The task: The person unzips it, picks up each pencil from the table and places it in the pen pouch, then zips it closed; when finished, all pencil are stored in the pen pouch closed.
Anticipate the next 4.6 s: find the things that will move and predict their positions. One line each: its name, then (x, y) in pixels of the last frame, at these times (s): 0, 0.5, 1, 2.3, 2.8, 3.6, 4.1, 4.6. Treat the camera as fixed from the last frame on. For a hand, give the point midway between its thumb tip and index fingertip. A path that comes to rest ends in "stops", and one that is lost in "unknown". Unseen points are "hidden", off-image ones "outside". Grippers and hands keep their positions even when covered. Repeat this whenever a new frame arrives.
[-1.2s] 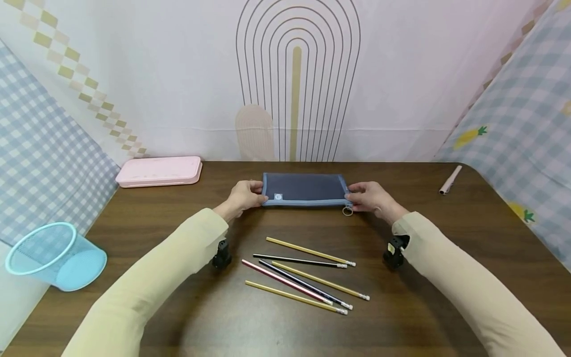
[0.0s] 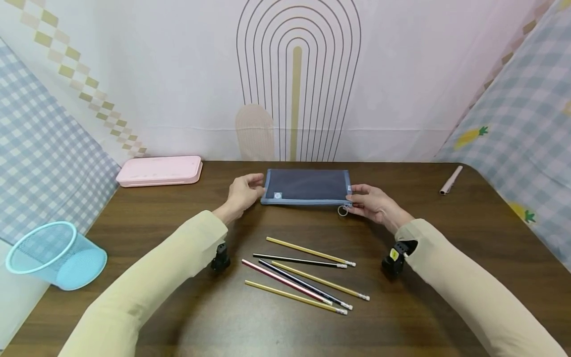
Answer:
left hand: (268, 184) (315, 206) (336, 218) (327, 209) (323, 209) (315, 206) (310, 205) (302, 202)

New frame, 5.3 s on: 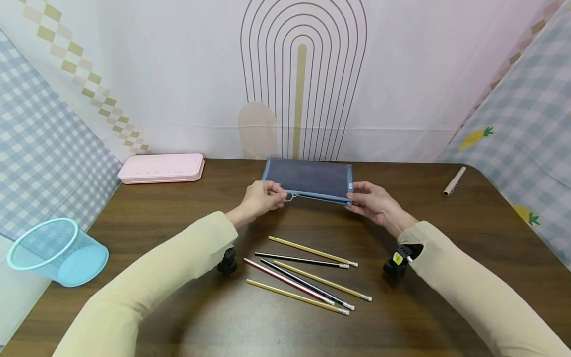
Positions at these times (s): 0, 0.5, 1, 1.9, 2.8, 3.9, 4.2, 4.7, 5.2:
left hand: (287, 197) (279, 196) (277, 196) (265, 194) (263, 193) (264, 194) stops
right hand: (349, 191) (351, 191) (352, 190) (357, 190) (360, 190) (361, 189) stops

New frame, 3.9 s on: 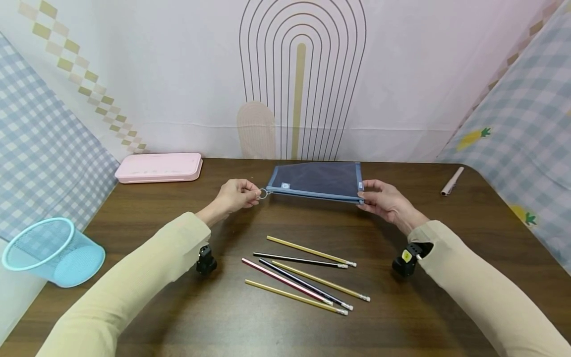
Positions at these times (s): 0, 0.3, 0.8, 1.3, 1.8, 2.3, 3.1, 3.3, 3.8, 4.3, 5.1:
blue mesh zipper pen pouch: (316, 180) (316, 180) (317, 181) (315, 176) (314, 183) (313, 184) (311, 186) (313, 185) (318, 187) (320, 193) (317, 197)
left hand: (262, 194) (261, 195) (260, 196) (259, 197) (265, 185) (271, 182) (267, 181) (270, 183) (275, 190) (278, 184) (309, 193)
right hand: (360, 190) (359, 189) (361, 189) (359, 185) (360, 189) (359, 190) (329, 211) (320, 208) stops

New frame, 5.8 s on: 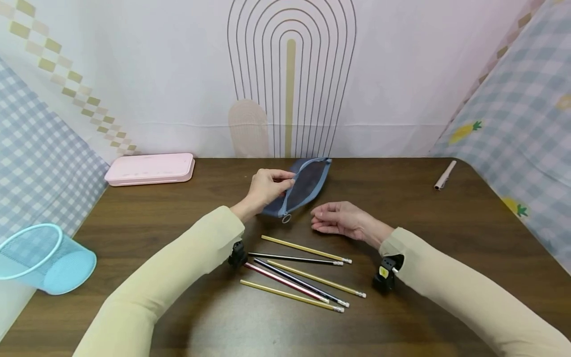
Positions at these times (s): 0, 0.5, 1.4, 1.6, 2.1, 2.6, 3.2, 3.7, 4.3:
blue mesh zipper pen pouch: (301, 186) (300, 188) (296, 188) (294, 188) (293, 188) stops
yellow pencil: (306, 249) (306, 249) (307, 254) (307, 255) (308, 253) (308, 254) (308, 254) (308, 252) (326, 215)
left hand: (297, 180) (296, 181) (291, 182) (290, 181) (288, 181) stops
right hand: (316, 214) (309, 239) (310, 254) (312, 254) (313, 253) (313, 253) (312, 253) (313, 252) (325, 216)

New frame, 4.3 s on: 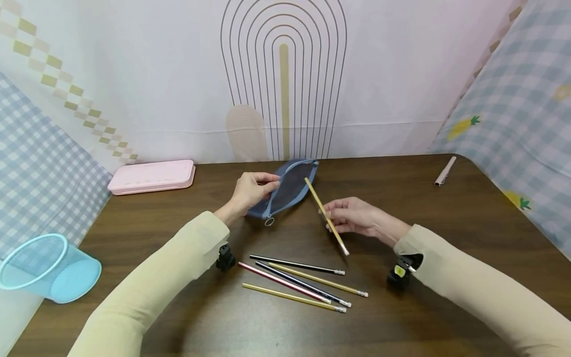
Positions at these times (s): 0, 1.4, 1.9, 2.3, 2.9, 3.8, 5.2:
yellow pencil: (326, 215) (297, 187) hidden hidden hidden hidden hidden
black pencil: (297, 264) (297, 264) (297, 264) (297, 264) (296, 262) (306, 245) (305, 191)
left hand: (282, 182) (294, 188) (293, 185) (291, 185) (288, 186) (286, 184) (297, 189)
right hand: (324, 216) (297, 194) (305, 236) (306, 258) (305, 264) (319, 250) (303, 192)

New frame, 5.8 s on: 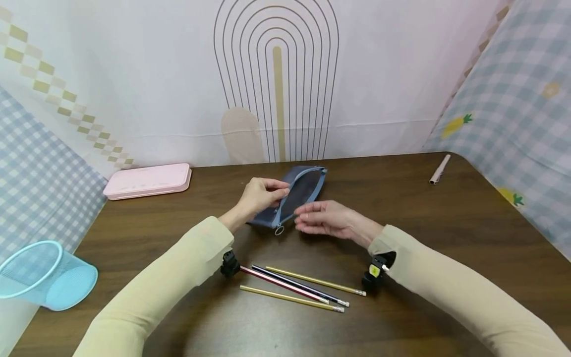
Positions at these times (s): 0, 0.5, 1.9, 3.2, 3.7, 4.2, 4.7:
yellow pencil: (316, 281) (316, 281) (308, 274) (302, 200) (294, 198) hidden hidden
right hand: (301, 215) (311, 270) (313, 273) (306, 191) (300, 189) (298, 205) (296, 275)

